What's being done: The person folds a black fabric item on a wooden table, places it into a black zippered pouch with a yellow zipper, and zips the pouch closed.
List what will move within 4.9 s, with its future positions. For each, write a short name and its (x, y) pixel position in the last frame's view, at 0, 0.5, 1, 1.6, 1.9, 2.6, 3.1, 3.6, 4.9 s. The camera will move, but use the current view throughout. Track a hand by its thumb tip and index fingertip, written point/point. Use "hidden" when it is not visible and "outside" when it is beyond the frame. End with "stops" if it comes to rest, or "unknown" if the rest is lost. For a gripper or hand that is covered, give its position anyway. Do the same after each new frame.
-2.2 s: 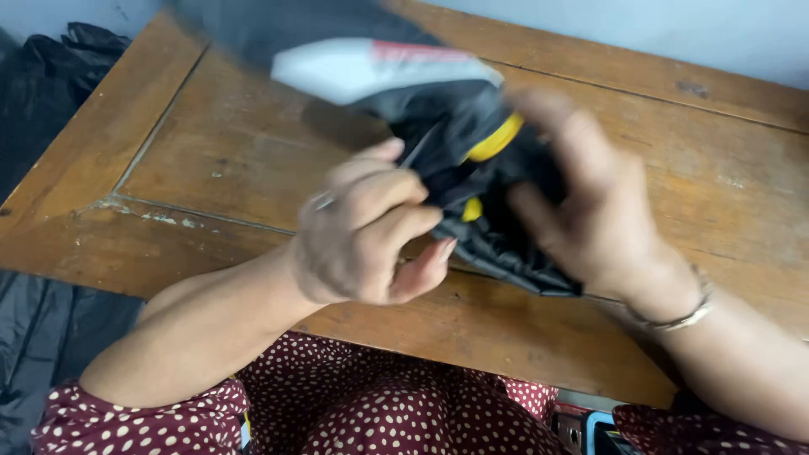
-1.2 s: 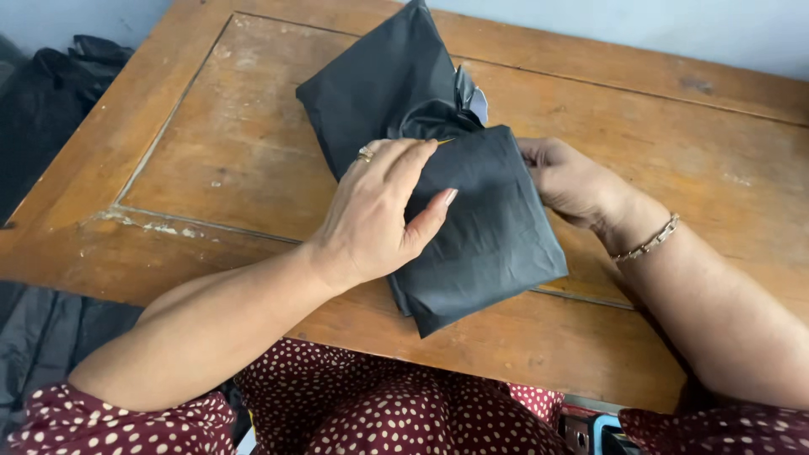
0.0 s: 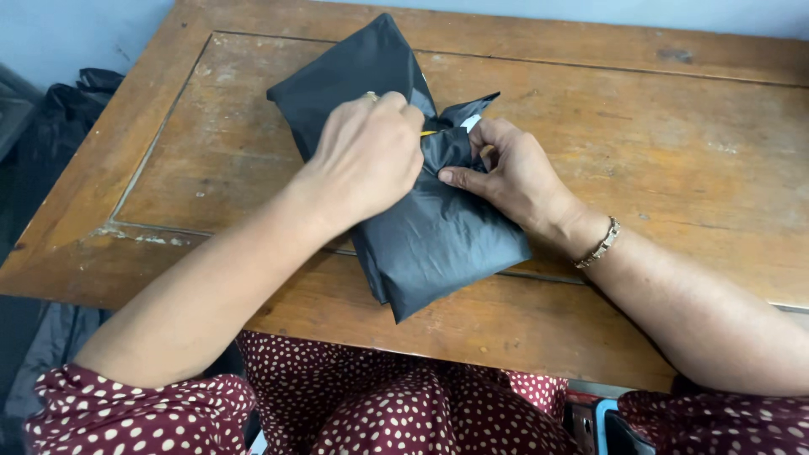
black pouch with yellow zipper: (348, 78) (349, 69) (354, 73) (358, 78) (357, 79) (382, 78) (388, 88) (413, 57) (418, 142)
folded black fabric item: (440, 238) (434, 236) (435, 238) (444, 243) (447, 244) (444, 231) (452, 220) (441, 213) (365, 311)
left hand: (413, 140)/(401, 146) (428, 128)/(411, 144) (444, 125)/(429, 140) (443, 146)/(433, 147) (447, 140)/(436, 142) (411, 154)/(386, 123) (410, 170)/(380, 170) (393, 189)/(332, 130) (360, 343)/(260, 236)
right hand: (444, 178)/(475, 160) (442, 175)/(460, 147) (449, 173)/(446, 157) (463, 152)/(475, 130) (455, 159)/(450, 130) (473, 151)/(478, 143) (488, 145)/(486, 128) (523, 109)/(539, 97) (521, 270)/(502, 209)

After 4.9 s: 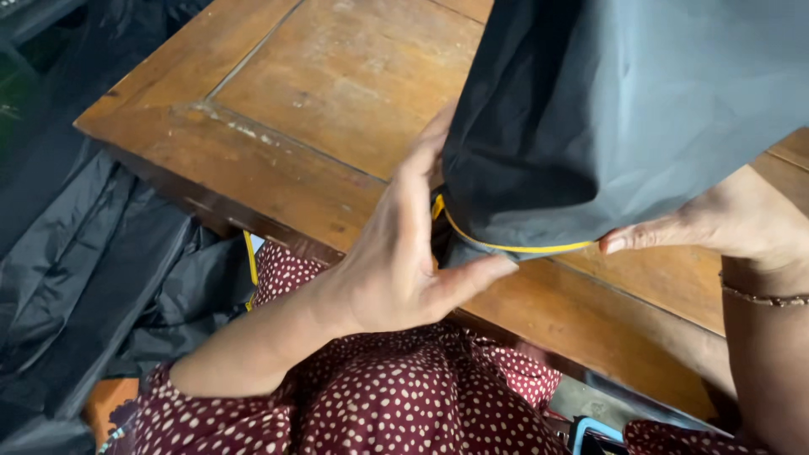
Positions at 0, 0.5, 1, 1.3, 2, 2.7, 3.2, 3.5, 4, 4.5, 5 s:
black pouch with yellow zipper: (607, 107) (598, 117) (579, 109) (534, 108) (563, 119) (563, 118) (569, 117) (567, 117) (561, 118) (545, 115) (523, 119)
folded black fabric item: (474, 253) (531, 256) (538, 245) (536, 234) (534, 237) (536, 240) (541, 240) (537, 232) (530, 234) (523, 230) (517, 234)
left hand: (507, 265)/(451, 137) (518, 241)/(466, 157) (523, 264)/(467, 161) (529, 202)/(466, 165) (528, 229)/(524, 158) (551, 221)/(541, 179) (543, 212)/(524, 186) (508, 270)/(487, 162) (507, 282)/(481, 162) (493, 273)/(465, 162) (500, 269)/(453, 184)
right hand: (621, 263)/(613, 206) (599, 242)/(576, 176) (590, 214)/(575, 182) (580, 170)/(562, 198) (535, 276)/(579, 191) (537, 272)/(553, 207) (549, 252)/(562, 200) (564, 312)/(597, 182) (566, 310)/(595, 216) (582, 282)/(587, 198) (566, 265)/(595, 222)

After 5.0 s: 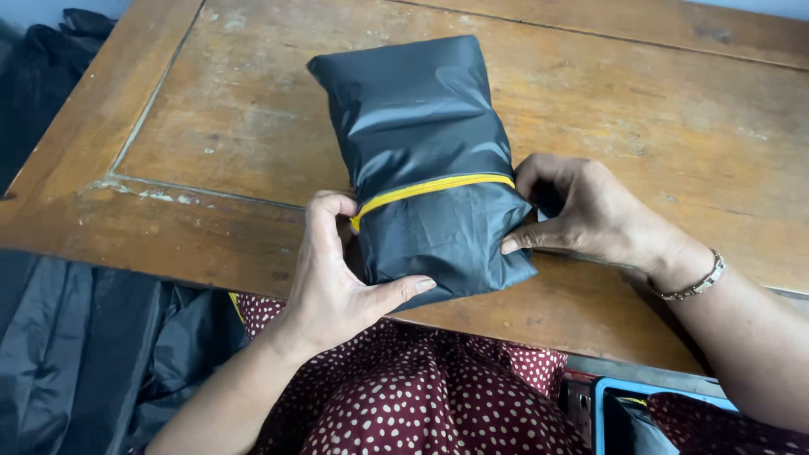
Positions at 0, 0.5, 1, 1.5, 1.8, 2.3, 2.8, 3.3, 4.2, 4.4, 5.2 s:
black pouch with yellow zipper: (415, 116) (405, 120) (415, 121) (422, 123) (423, 131) (408, 140) (406, 142) (418, 148) (409, 143) (390, 141) (421, 146)
folded black fabric item: (442, 240) (442, 237) (437, 231) (441, 244) (452, 257) (432, 254) (430, 258) (427, 258) (450, 235) (487, 232) (478, 237)
left hand: (426, 286)/(356, 210) (423, 273)/(353, 223) (422, 269)/(364, 189) (429, 259)/(381, 216) (427, 246)/(378, 241) (358, 251)/(354, 229) (375, 248)/(370, 231) (378, 252)/(373, 265) (397, 273)/(386, 215) (463, 273)/(491, 191) (485, 231)/(488, 180)
right hand: (507, 254)/(528, 201) (504, 248)/(503, 186) (513, 250)/(509, 172) (489, 247)/(510, 210) (484, 235)/(524, 224) (466, 304)/(459, 201) (439, 295)/(446, 216) (433, 272)/(456, 223) (506, 242)/(486, 134) (507, 209)/(504, 202) (553, 226)/(574, 241)

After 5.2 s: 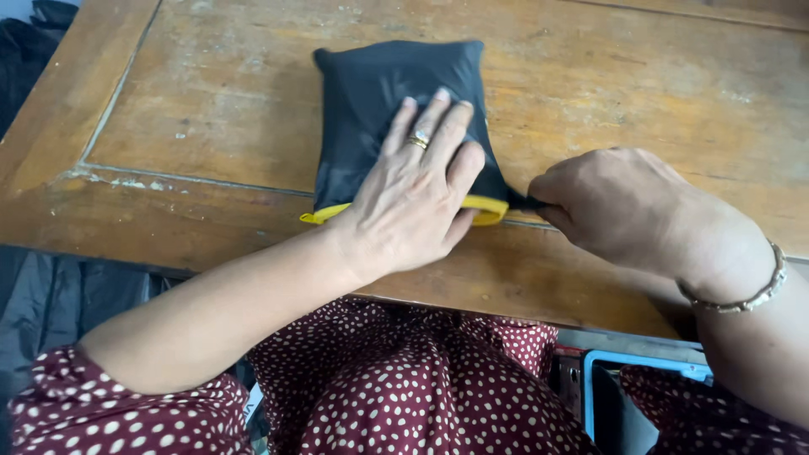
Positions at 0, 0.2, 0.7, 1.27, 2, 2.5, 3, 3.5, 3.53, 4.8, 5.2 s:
black pouch with yellow zipper: (399, 126) (409, 131) (405, 130) (376, 134) (379, 135) (425, 151) (437, 204) (421, 194) (420, 190) (457, 195) (462, 178)
folded black fabric item: (461, 219) (458, 221) (416, 220) hidden hidden (425, 147) (444, 197) (393, 207) (390, 207) (486, 182) (494, 164)
left hand: (470, 213)/(470, 158) (458, 238)/(458, 163) (372, 190)/(373, 181) (378, 224)/(381, 225) (302, 231)/(308, 135) (371, 223)/(345, 107) (398, 276)/(363, 161) (420, 282)/(364, 158) (418, 273)/(364, 157) (417, 299)/(427, 213) (398, 281)/(414, 191)
right hand: (542, 205)/(565, 220) (529, 237)/(523, 160) (463, 223)/(428, 159) (456, 203)/(456, 198) (474, 201)/(459, 109) (526, 111)/(524, 132) (605, 164)/(646, 85) (413, 269)/(391, 210) (411, 265)/(390, 211) (371, 350)/(367, 285) (376, 266)/(380, 249)

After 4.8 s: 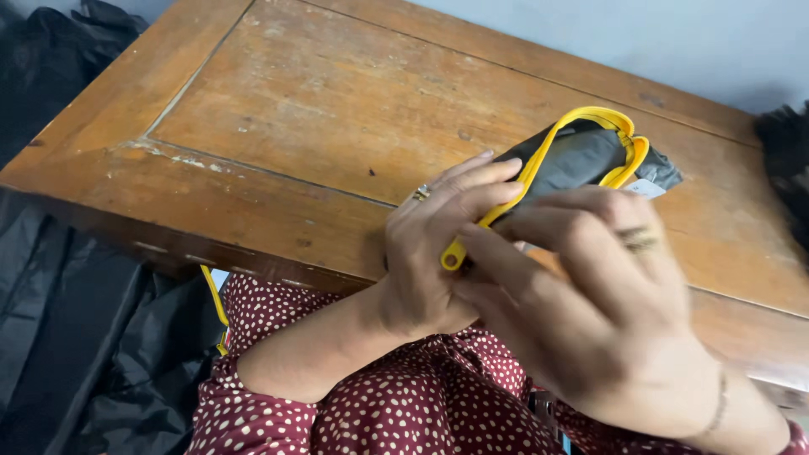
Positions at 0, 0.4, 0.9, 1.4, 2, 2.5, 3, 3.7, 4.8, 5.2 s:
black pouch with yellow zipper: (550, 171) (563, 155) (563, 159) (529, 179) (534, 166) (542, 166) (547, 169) (551, 168) (565, 175) (574, 187)
folded black fabric item: (575, 162) (589, 146) (592, 144) (563, 119) (573, 112) (588, 118) (583, 119) (581, 122) (604, 130) (616, 153)
left hand: (512, 244)/(514, 189) (495, 232)/(503, 174) (468, 232)/(464, 218) (468, 226)/(455, 214) (513, 224)/(475, 175) (544, 225)/(504, 153) (552, 217)/(530, 167) (557, 212)/(532, 166) (578, 231)/(536, 172) (558, 241)/(548, 175)
right hand: (471, 281)/(479, 227) (499, 207)/(494, 201) (502, 209)/(501, 206) (533, 159)/(556, 175) (546, 143)/(567, 155) (529, 164)/(547, 168) (567, 144)/(584, 150) (576, 135)/(598, 144) (579, 166)/(595, 176) (571, 202)/(579, 209)

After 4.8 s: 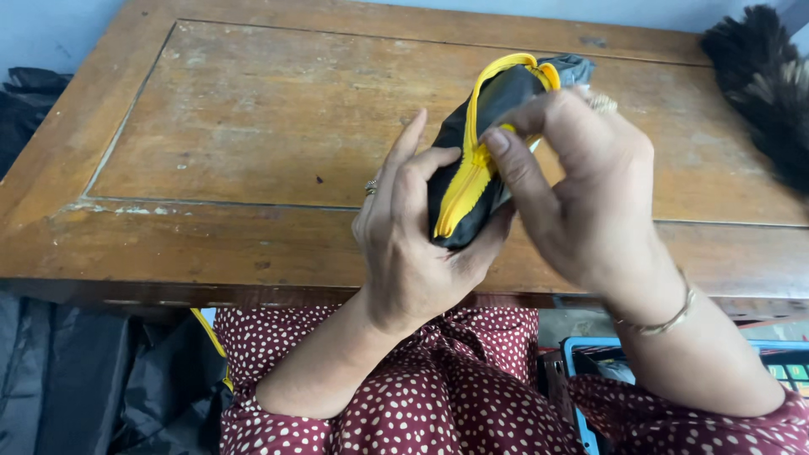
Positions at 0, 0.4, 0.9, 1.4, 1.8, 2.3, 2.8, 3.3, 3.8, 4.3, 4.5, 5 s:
black pouch with yellow zipper: (483, 149) (496, 159) (514, 166) (523, 161) (514, 168) (519, 168) (477, 191) (455, 195) (453, 190) (454, 180) (458, 181) (474, 189)
folded black fabric item: (508, 96) (527, 117) (542, 116) (551, 111) (549, 120) (547, 119) (538, 128) (531, 135) (482, 119) (488, 116) (490, 125) hidden
left hand: (509, 202)/(453, 153) (495, 215)/(467, 153) (523, 213)/(497, 168) (532, 214)/(504, 169) (533, 218)/(499, 155) (523, 211)/(513, 173) (479, 273)/(465, 136) (453, 230)/(425, 168) (488, 215)/(420, 168) (479, 198)/(435, 164) (492, 202)/(443, 167) (497, 208)/(441, 197)
right hand: (496, 137)/(513, 144) (495, 175)/(508, 179) (534, 139)/(551, 156) (550, 138)/(562, 151) (525, 160)/(542, 168) (538, 135)/(556, 152) (498, 161)/(514, 174) (496, 174)/(503, 138) (493, 186)/(475, 146) (493, 191)/(471, 146) (484, 191)/(472, 159) (471, 163)/(496, 168)

